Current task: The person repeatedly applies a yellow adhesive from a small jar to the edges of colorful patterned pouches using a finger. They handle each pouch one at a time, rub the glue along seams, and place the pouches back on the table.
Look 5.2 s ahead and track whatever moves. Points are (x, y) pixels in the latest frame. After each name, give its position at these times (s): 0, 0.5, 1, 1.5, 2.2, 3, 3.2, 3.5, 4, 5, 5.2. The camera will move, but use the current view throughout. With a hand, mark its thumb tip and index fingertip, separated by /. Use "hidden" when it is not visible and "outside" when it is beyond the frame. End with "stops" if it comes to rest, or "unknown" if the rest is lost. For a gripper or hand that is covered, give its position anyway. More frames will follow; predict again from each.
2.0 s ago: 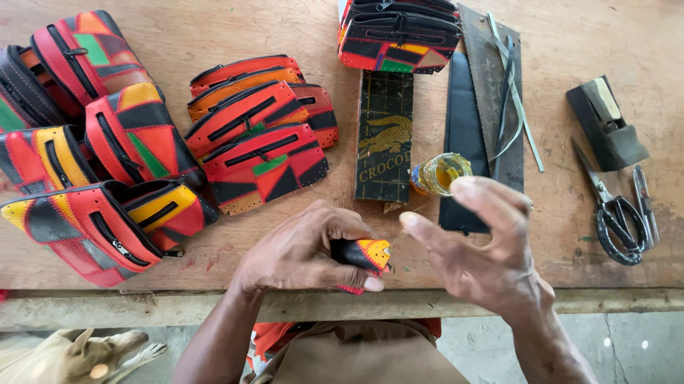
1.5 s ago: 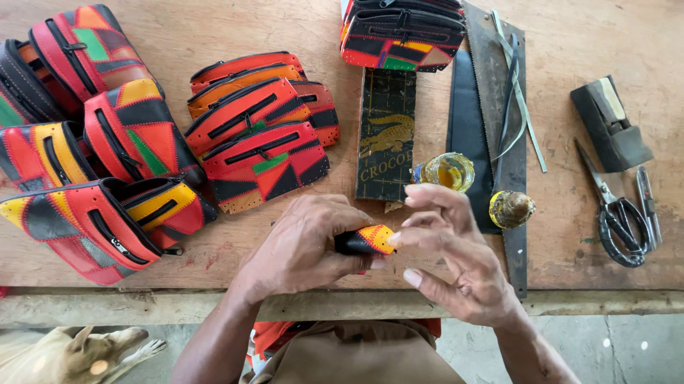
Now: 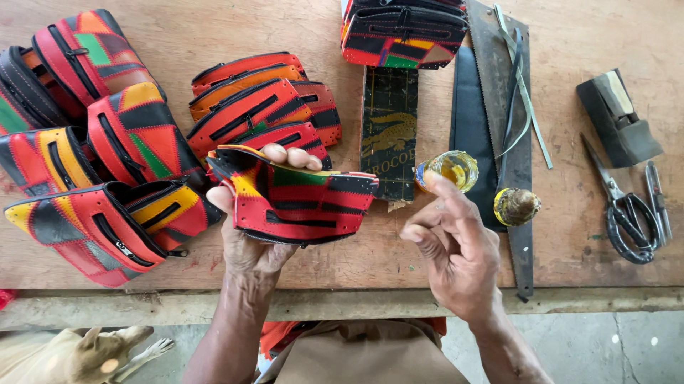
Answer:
red patchwork zip pouch with green and yellow patches: (297, 201) (301, 204) (301, 209) (365, 218) (379, 194) (360, 204) (367, 209) (371, 211) (398, 260) (365, 214) (360, 215)
left hand: (209, 200)/(278, 164) (233, 197)/(287, 161) (212, 204)/(280, 161) (291, 201)/(350, 178) (334, 190)/(294, 122) (389, 222)/(380, 170) (389, 229)/(384, 173) (393, 232)/(383, 157) (425, 299)/(429, 204) (382, 225)/(382, 196) (382, 224)/(378, 193)
right hand: (410, 232)/(441, 178) (402, 249)/(424, 199) (447, 229)/(478, 196) (524, 202)/(576, 150) (431, 226)/(481, 169) (461, 219)/(463, 177) (446, 214)/(451, 175) (467, 221)/(475, 184) (460, 232)/(490, 188) (406, 268)/(420, 212) (405, 259)/(415, 208)

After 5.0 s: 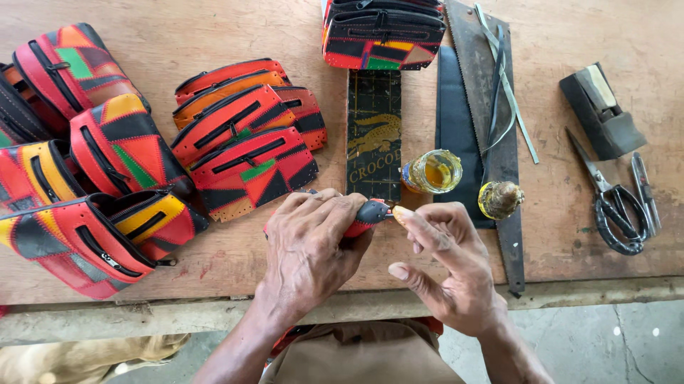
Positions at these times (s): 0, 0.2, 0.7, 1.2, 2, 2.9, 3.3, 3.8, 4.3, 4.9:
red patchwork zip pouch with green and yellow patches: (347, 219) (344, 219) (339, 219) (351, 250) (353, 238) (358, 294) (354, 254) (355, 226) (359, 216) (359, 217)
left hand: (366, 229)/(363, 200) (365, 228)/(360, 197) (364, 228)/(358, 206) (374, 274)/(363, 252) (384, 254)/(368, 213) (400, 296)/(402, 209) (380, 244)/(376, 201) (369, 227)/(364, 188) stops
right hand: (391, 271)/(402, 215) (390, 262)/(397, 211) (401, 241)/(395, 213) (414, 241)/(404, 230) (468, 267)/(533, 187) (383, 246)/(412, 161) (447, 218)/(450, 175) (451, 215)/(455, 178) (393, 279)/(402, 209) (393, 256)/(392, 210)

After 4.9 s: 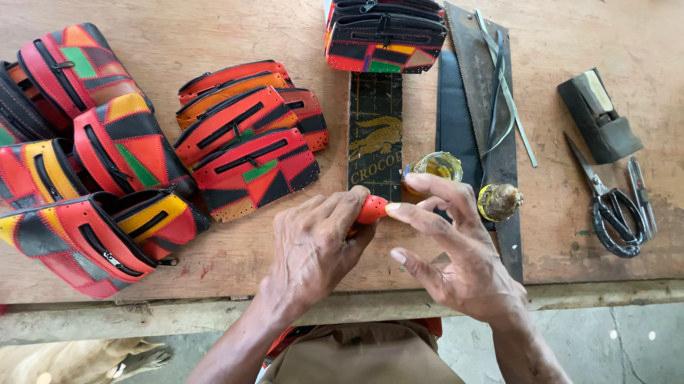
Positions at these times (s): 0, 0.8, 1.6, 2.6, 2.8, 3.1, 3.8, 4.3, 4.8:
red patchwork zip pouch with green and yellow patches: (361, 217) (345, 291) (344, 274) (392, 224) (404, 184) (405, 82) (405, 66) (391, 69) (391, 69)
left hand: (369, 226)/(366, 192) (379, 282)/(383, 253) (376, 270)/(378, 243) (364, 257)/(390, 236) (381, 176)/(398, 149) (415, 59)/(421, 42) (415, 52)/(420, 23) outside (379, 274)/(388, 252)
right hand: (394, 256)/(394, 210) (421, 237)/(416, 218) (403, 289)/(395, 244) (443, 220)/(434, 173) (476, 210)/(484, 165) (501, 226)/(521, 186) (497, 222)/(518, 182) (502, 215)/(526, 178) (523, 203)/(561, 173)

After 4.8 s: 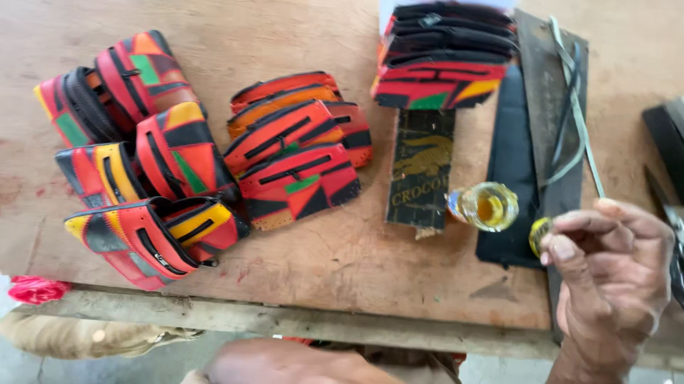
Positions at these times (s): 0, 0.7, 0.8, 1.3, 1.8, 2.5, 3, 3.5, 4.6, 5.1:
red and black patchwork zip pouch with green patch: (299, 186) (299, 186) (296, 194) (372, 262) (394, 245) (397, 237) (412, 240) (410, 246) (384, 275) (383, 275)
left hand: (390, 313)/(401, 290) (304, 197)/(292, 138) (302, 205)/(294, 153) (367, 246)/(368, 200) (395, 256)/(398, 213) (392, 244)/(398, 207) (404, 248)/(407, 209) (406, 250)/(411, 213) (393, 275)/(405, 238) (395, 274)/(404, 237)
right hand: (556, 243)/(603, 214) (481, 237)/(527, 202) (469, 241)/(515, 205) (405, 265)/(448, 213) (460, 256)/(487, 206) (482, 251)/(492, 216) (437, 297)/(459, 234) (434, 272)/(450, 232) (459, 253)/(498, 192) (479, 265)/(489, 228)

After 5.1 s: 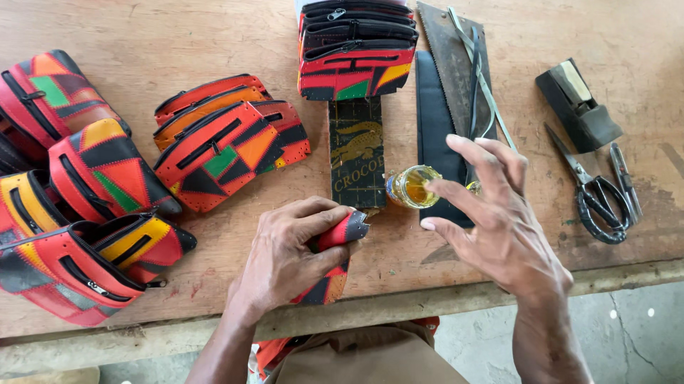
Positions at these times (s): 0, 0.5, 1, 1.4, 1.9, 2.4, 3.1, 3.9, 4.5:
red and black patchwork zip pouch with green patch: (331, 247) (341, 249) (337, 252) (337, 253) (346, 240) (344, 251) (340, 239) (337, 223) (336, 219)
left hand: (349, 250)/(353, 213) (352, 254)/(363, 214) (349, 258)/(362, 217) (351, 260)/(362, 218) (362, 249)/(347, 193) (302, 260)/(364, 229) (366, 251)/(350, 229) (360, 233)/(344, 200) (361, 227)/(344, 198)
right hand: (427, 232)/(432, 195) (402, 267)/(399, 234) (401, 243)/(399, 208) (388, 280)/(380, 237) (366, 247)/(400, 183) (383, 243)/(414, 161) (398, 229)/(464, 138) (423, 214)/(426, 177) (381, 274)/(391, 204)

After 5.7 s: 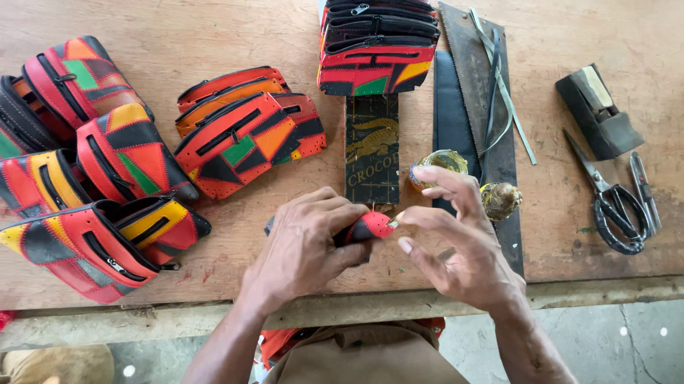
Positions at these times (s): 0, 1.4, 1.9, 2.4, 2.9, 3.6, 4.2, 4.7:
red and black patchwork zip pouch with green patch: (355, 228) (351, 245) (366, 225) (366, 221) (359, 220) (358, 217) (363, 216) (351, 225)
left hand: (370, 254)/(370, 215) (367, 270)/(372, 224) (380, 280)/(414, 267) (381, 238)/(353, 160) (377, 231)/(362, 176) (361, 218)/(366, 186) (366, 218)/(370, 184) (367, 228)/(364, 192)
right hand: (400, 242)/(401, 218) (457, 303)/(438, 258) (407, 215)/(431, 145) (386, 227)/(424, 143) (450, 212)/(450, 173) (480, 229)/(520, 174) (397, 254)/(401, 205) (447, 214)/(457, 170)

